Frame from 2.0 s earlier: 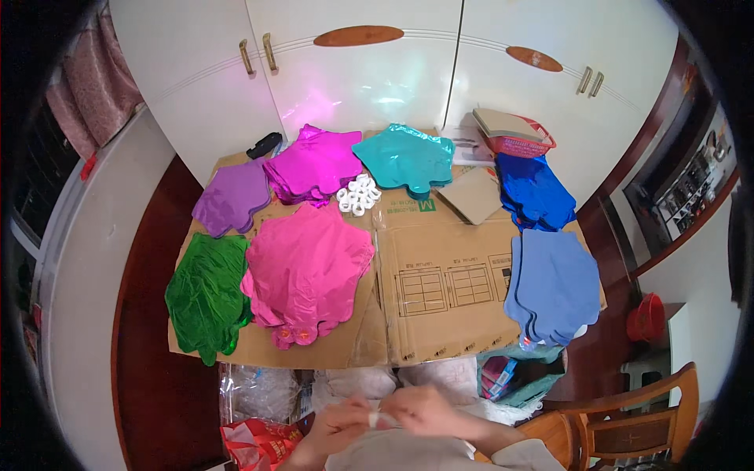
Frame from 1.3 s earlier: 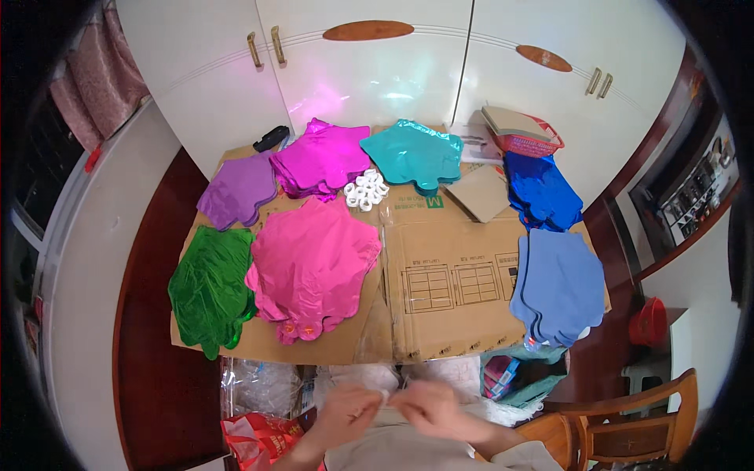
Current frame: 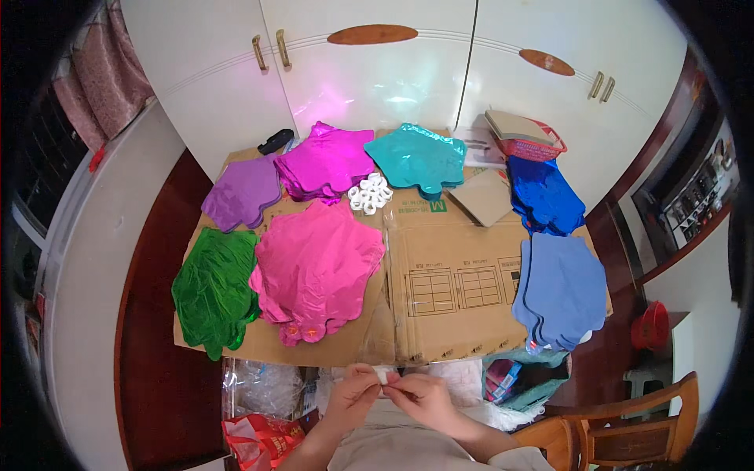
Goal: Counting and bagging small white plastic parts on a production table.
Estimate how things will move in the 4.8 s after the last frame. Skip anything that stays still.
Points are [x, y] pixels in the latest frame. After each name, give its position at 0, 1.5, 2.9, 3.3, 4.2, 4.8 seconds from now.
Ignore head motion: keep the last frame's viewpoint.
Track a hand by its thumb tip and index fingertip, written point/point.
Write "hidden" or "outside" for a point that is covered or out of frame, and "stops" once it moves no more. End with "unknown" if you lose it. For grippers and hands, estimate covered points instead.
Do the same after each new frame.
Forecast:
white ribbon coil: [383, 377] [365, 218] stops
white ribbon coil: hidden hidden [400, 402] [421, 404] [381, 354] [309, 250]
left hand: [378, 390]/[386, 378] [352, 379]/[347, 374] [386, 410]/[385, 398] [404, 413]/[407, 403] [394, 394]/[404, 374] [85, 195]/[96, 201]
right hand: [390, 393]/[391, 386] [375, 220]/[373, 219] [422, 403]/[419, 396] [436, 403]/[434, 397] [468, 391]/[459, 308] [544, 293]/[537, 313]

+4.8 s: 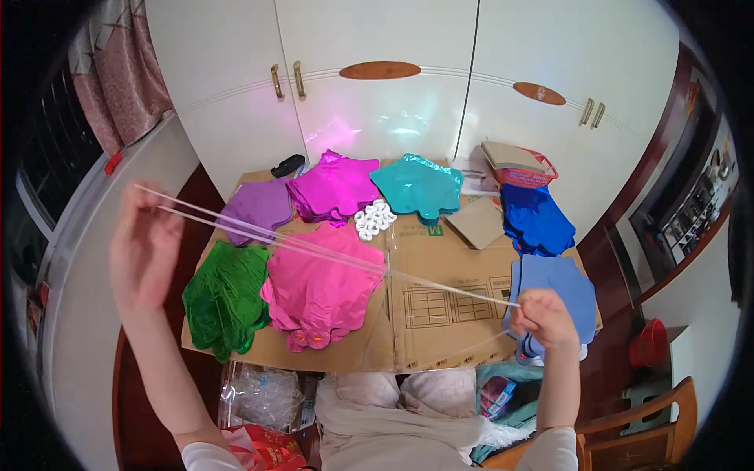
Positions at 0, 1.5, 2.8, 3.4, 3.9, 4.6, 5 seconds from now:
white ribbon coil: [330, 253] [375, 403] [362, 413] [356, 398] [333, 422] [309, 416] [152, 390]
left hand: [133, 191]/[142, 199] [382, 414]/[386, 404] [362, 418]/[370, 413] [358, 411]/[361, 404] [326, 417]/[332, 415] [308, 423]/[310, 422] [145, 392]/[143, 386]
right hand: [525, 301]/[520, 319] [391, 411]/[385, 409] [387, 413]/[381, 412] [378, 422]/[371, 419] [349, 413]/[343, 409] [315, 415]/[311, 411] [327, 408]/[325, 404]

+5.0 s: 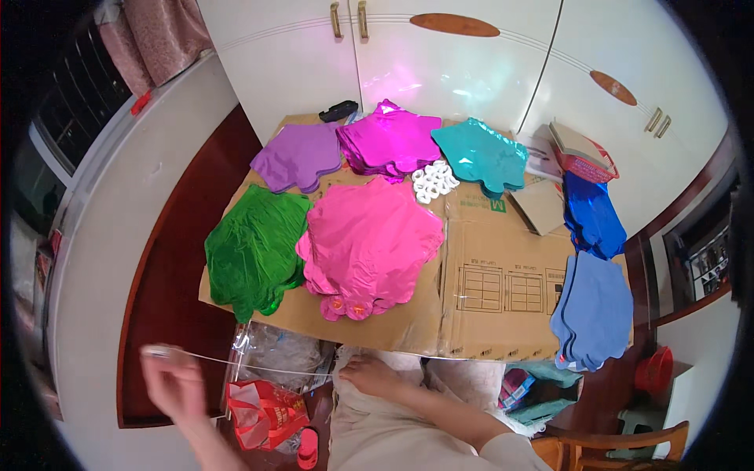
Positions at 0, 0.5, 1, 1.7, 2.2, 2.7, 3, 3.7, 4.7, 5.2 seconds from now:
white ribbon coil: [158, 352] [115, 342] [362, 395] [425, 395] [414, 384] [411, 381] [420, 393] [408, 380] [419, 385] [423, 373]
left hand: [149, 358]/[147, 352] [108, 342]/[115, 346] [358, 401]/[352, 397] [412, 404]/[429, 394] [405, 392]/[416, 383] [405, 391]/[418, 382] [404, 396]/[421, 390] [402, 391]/[413, 384] [417, 395]/[426, 386] [414, 384]/[424, 381]
right hand: [347, 380]/[346, 375] [519, 352]/[503, 354] [540, 433]/[549, 391] [442, 402]/[436, 397] [432, 410]/[427, 403] [427, 409]/[419, 404] [437, 402]/[431, 397] [428, 413]/[421, 406] [435, 383]/[435, 378] [444, 380]/[439, 366]

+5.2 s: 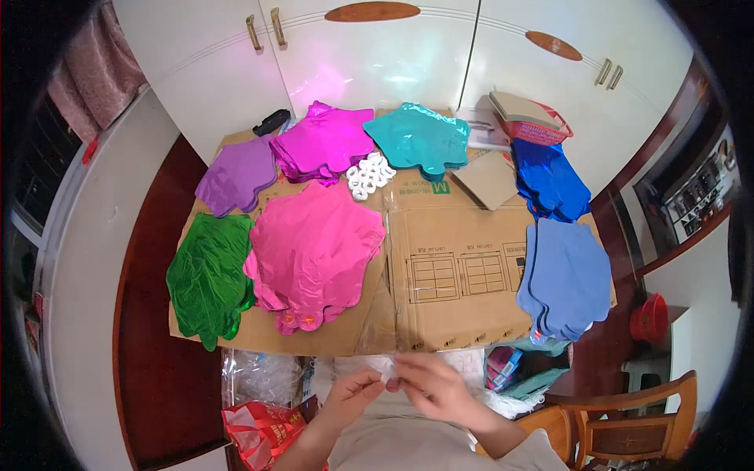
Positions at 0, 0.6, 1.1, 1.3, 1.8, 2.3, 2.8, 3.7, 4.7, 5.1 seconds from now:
white ribbon coil: [386, 374] [382, 376] [375, 197] stops
white ribbon coil: hidden hidden hidden hidden hidden [384, 384] [396, 361] [387, 419] [375, 411] [386, 395]
left hand: [381, 386]/[391, 382] [372, 384]/[364, 373] [332, 378]/[329, 371] [331, 379]/[330, 373] [370, 393]/[367, 385] [375, 385]/[372, 379] [241, 357]/[241, 362] [373, 434]/[369, 430] [330, 433]/[339, 430] [372, 391]/[379, 382]
right hand: [406, 379]/[397, 367] [394, 373]/[389, 367] [377, 190]/[381, 190] [383, 186]/[386, 185] [412, 385]/[409, 380] [395, 382]/[395, 379] [550, 334]/[548, 338] [430, 409]/[413, 404] [429, 393]/[426, 396] [424, 409]/[422, 405]

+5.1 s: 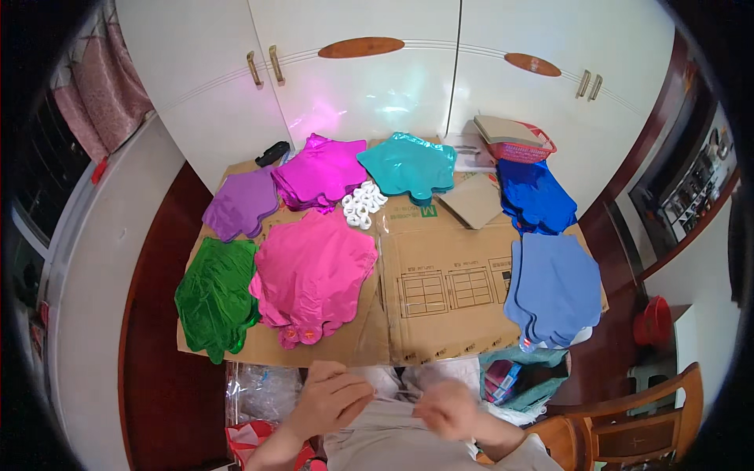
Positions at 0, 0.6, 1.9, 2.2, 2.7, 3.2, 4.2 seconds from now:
white ribbon coil: [379, 398] [376, 397] [349, 404] [338, 405] [305, 379] [307, 389] [129, 372]
left hand: [367, 395]/[372, 386] [364, 404]/[372, 399] [345, 408]/[352, 403] [340, 405]/[346, 401] [293, 386]/[302, 377] [306, 404]/[305, 392] [119, 377]/[130, 386]
right hand: [415, 411]/[413, 407] [393, 421]/[385, 418] [368, 414]/[366, 410] [361, 405]/[361, 400] [344, 400]/[341, 406] [341, 408]/[337, 405] [334, 400]/[332, 396]

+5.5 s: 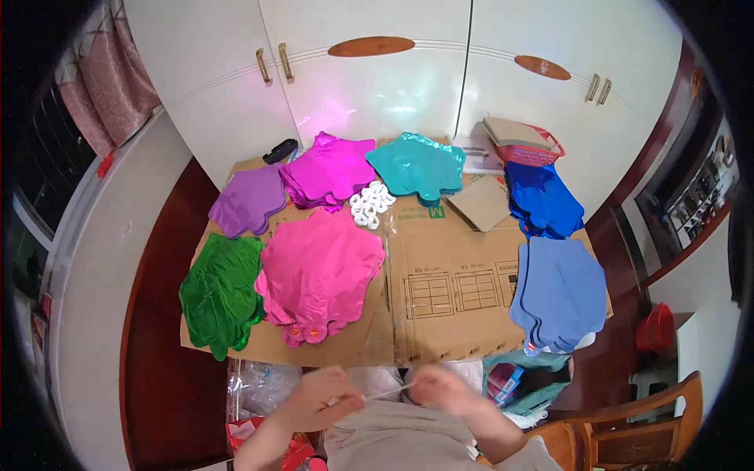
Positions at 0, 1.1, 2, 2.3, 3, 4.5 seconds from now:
white ribbon coil: [359, 399] [386, 381] [396, 407] [389, 402] stops
left hand: [362, 411]/[359, 405] [383, 398]/[394, 391] [383, 410]/[395, 402] stops
right hand: [411, 387]/[403, 389] [399, 405]/[394, 401] [403, 384]/[400, 378] [399, 393]/[395, 386] [397, 395]/[395, 386] [402, 401]/[388, 389]

